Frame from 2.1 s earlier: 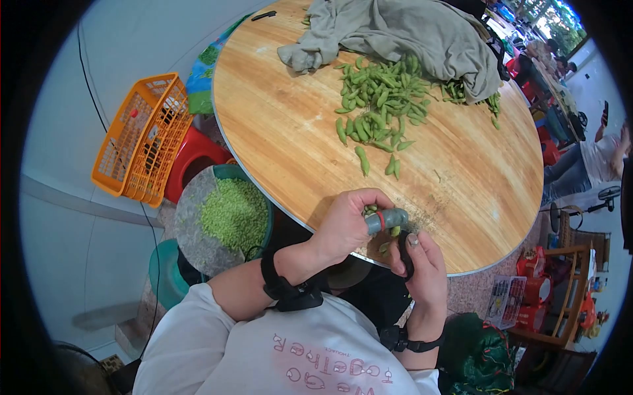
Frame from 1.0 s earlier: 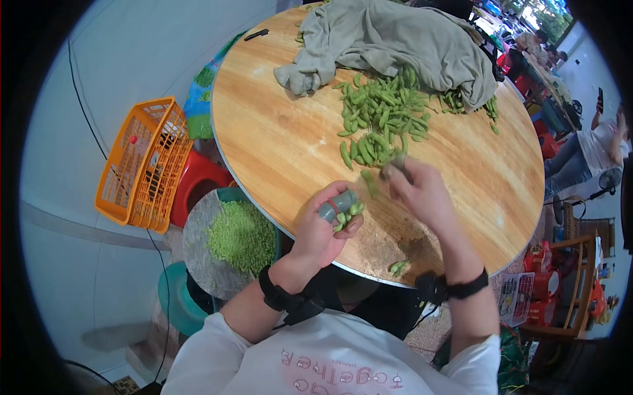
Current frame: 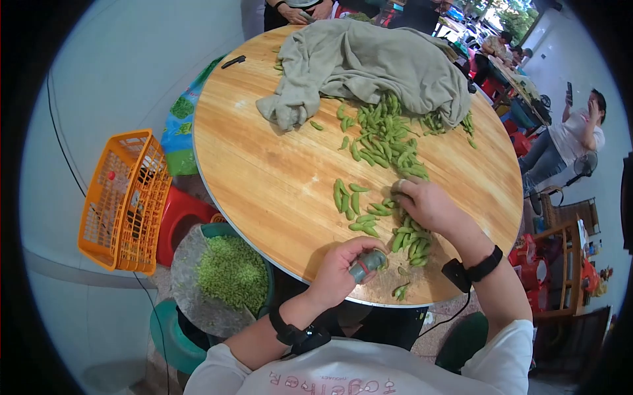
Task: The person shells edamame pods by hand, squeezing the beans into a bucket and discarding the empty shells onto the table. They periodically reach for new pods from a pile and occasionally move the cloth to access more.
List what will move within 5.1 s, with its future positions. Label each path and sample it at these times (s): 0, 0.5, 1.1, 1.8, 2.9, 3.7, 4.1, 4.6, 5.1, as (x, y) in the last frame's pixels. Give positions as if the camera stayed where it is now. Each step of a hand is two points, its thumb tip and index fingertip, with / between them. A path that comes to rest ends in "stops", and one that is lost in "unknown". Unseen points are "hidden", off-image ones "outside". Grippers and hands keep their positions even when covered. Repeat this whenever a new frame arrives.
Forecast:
metal blade with black grip: (401, 190) (390, 237) (401, 272) (434, 272) (416, 303) (367, 215) (397, 248) (409, 289) (418, 297)
bunch of edamame pods: (412, 237) (424, 224) stops
handful of shelled beans: (360, 263) (345, 252) (358, 276) hidden hidden hidden (350, 263) (372, 268) (388, 278)
left hand: (375, 261)/(384, 251) (343, 249)/(350, 238) (373, 278)/(381, 269) (401, 269)/(412, 259) (401, 291)/(406, 287) (339, 266)/(349, 250) (375, 265)/(377, 246) (393, 271)/(390, 269) (403, 287)/(400, 285)
right hand: (402, 197)/(403, 191) (386, 251)/(394, 244) (386, 282)/(390, 275) (429, 280)/(437, 278) (416, 296)/(410, 299) (362, 229)/(372, 229) (391, 257)/(400, 254) (411, 277)/(404, 290) (417, 287)/(408, 292)

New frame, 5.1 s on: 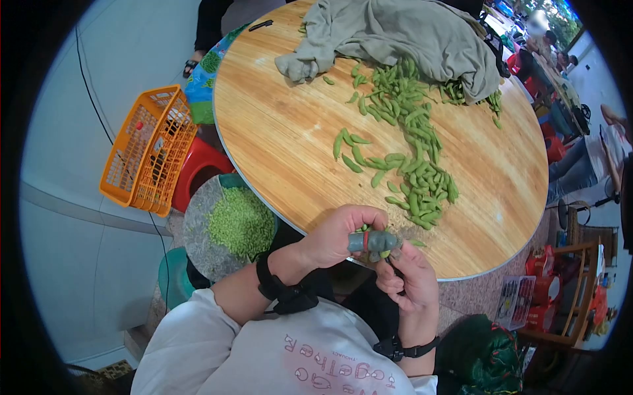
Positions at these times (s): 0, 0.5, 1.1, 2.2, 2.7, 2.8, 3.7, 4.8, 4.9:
metal blade with black grip: (396, 259) (413, 244) (420, 258) (406, 261) (444, 238) (436, 229) (409, 261) (425, 244) (427, 244)
handful of shelled beans: (364, 228) (370, 223) hidden hidden hidden hidden (372, 226) (389, 221) (387, 220)
left hand: (380, 243)/(377, 239) (390, 237)/(397, 230) (386, 260)/(409, 245) (390, 238)/(395, 239) (384, 224)/(390, 216) (384, 227)/(391, 222) (397, 235)/(398, 229) (405, 246)/(416, 224) (405, 240)/(413, 218)
right hand: (397, 247)/(385, 250) (415, 240)/(407, 246) (408, 254)/(409, 257) (406, 252)/(399, 256) (433, 233)/(433, 230) (428, 233)/(437, 232) (414, 252)/(404, 268) (419, 241)/(414, 251) (421, 241)/(421, 253)

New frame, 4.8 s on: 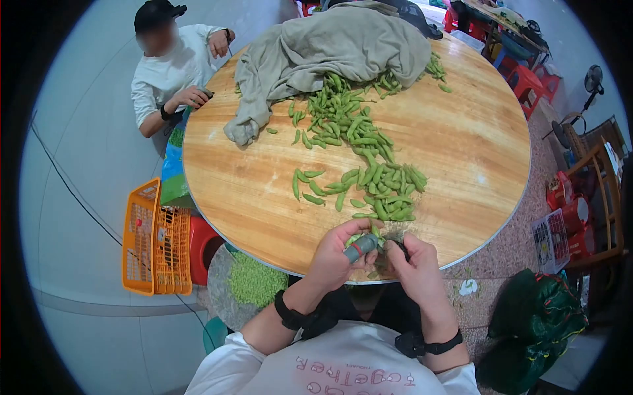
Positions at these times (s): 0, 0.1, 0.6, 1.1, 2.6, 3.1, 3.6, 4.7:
metal blade with black grip: (398, 246) (399, 245) (389, 260) (391, 240) (387, 261) (397, 255) (386, 249) (399, 254)
handful of shelled beans: (352, 239) (350, 238) (347, 241) (344, 243) (345, 249) (355, 249) hidden (359, 259)
left hand: (375, 256)/(380, 231) (374, 250)/(376, 226) (367, 253)/(369, 252) (364, 251)/(369, 238) (367, 250)/(369, 240) (379, 256)/(377, 242) (368, 246)/(374, 229) (371, 262)/(381, 249)
right hand: (390, 246)/(390, 256) (391, 244)/(397, 255) (384, 266)/(389, 279) (388, 242)/(390, 250) (386, 259)/(378, 270) (385, 257)/(384, 264) (374, 259)/(388, 265) (390, 255)/(386, 260)

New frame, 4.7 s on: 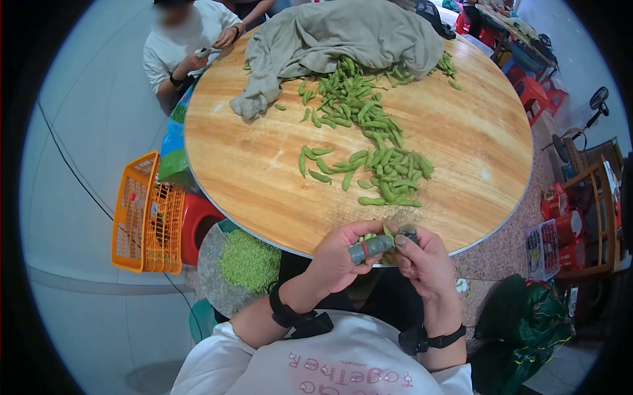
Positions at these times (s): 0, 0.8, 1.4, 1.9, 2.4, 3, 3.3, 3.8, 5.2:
metal blade with black grip: (408, 235) (399, 244) (393, 276) (426, 209) (411, 235) (424, 236) (407, 242) (396, 241) (388, 261)
handful of shelled beans: (367, 238) (367, 230) (345, 229) hidden hidden hidden hidden hidden hidden
left hand: (380, 241)/(390, 229) (380, 242)/(384, 233) (355, 234)/(363, 233) (222, 248)/(221, 244) (345, 286)/(347, 282) (392, 231)/(397, 224) (385, 227)/(384, 221) (382, 243)/(380, 232) (367, 263)/(376, 252)
right hand: (399, 236)/(394, 240) (399, 244)/(395, 252) (388, 289)/(390, 283) (415, 212)/(423, 204) (400, 241)/(401, 230) (411, 237)/(411, 234) (408, 238)/(399, 247) (383, 244)/(382, 251) (391, 267)/(378, 274)

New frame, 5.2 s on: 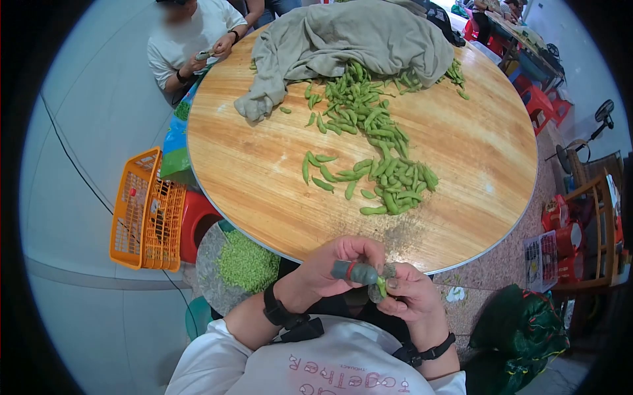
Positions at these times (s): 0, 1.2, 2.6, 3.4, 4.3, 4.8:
metal blade with black grip: (389, 276) (407, 225) (402, 214) (398, 248) (411, 232) (410, 246)
handful of shelled beans: hidden hidden hidden hidden (369, 231) (369, 253)
green edamame pod: hidden hidden (350, 233) (382, 233) (390, 227) (390, 252)
left hand: (368, 277)/(377, 266) (378, 253)/(388, 242) (347, 234)/(357, 224) (381, 219)/(388, 212) (392, 239)/(397, 226) (387, 258)/(396, 222)
right hand: (392, 282)/(378, 288) (396, 231)/(406, 226) (389, 217)/(400, 221) (398, 240)/(392, 254) (399, 237)/(398, 245) (401, 246)/(398, 248)

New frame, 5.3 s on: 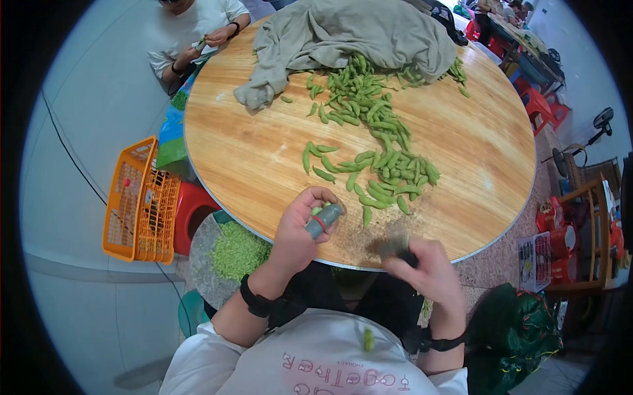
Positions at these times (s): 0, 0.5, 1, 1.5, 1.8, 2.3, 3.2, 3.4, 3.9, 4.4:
metal blade with black grip: (398, 248) (392, 231) (391, 247) (393, 247) (388, 239) (385, 215) (397, 244) (401, 253) (410, 238) (409, 250)
handful of shelled beans: (318, 210) (337, 219) (357, 228) (360, 235) (346, 232) (342, 250) (357, 233) (361, 232) (370, 230) (370, 235)
green edamame pod: hidden hidden hidden hidden hidden (367, 207) (377, 223) (386, 241) (389, 229) (388, 234)
left hand: (334, 213)/(335, 200) (364, 234)/(372, 227) (379, 240)/(378, 226) (377, 248)/(380, 240) (358, 244)/(370, 229) (361, 262)/(372, 243) (382, 233)/(381, 233) (384, 246)/(385, 242) (389, 250)/(393, 229) (382, 249)/(398, 233)
right hand: (386, 280)/(383, 270) (382, 229)/(382, 247) (388, 245)/(382, 258) (387, 253)/(378, 256) (383, 241)/(380, 253) (378, 222)/(391, 222) (395, 245)/(391, 259) (398, 250)/(392, 262) (403, 242)/(401, 253) (412, 246)/(403, 252)

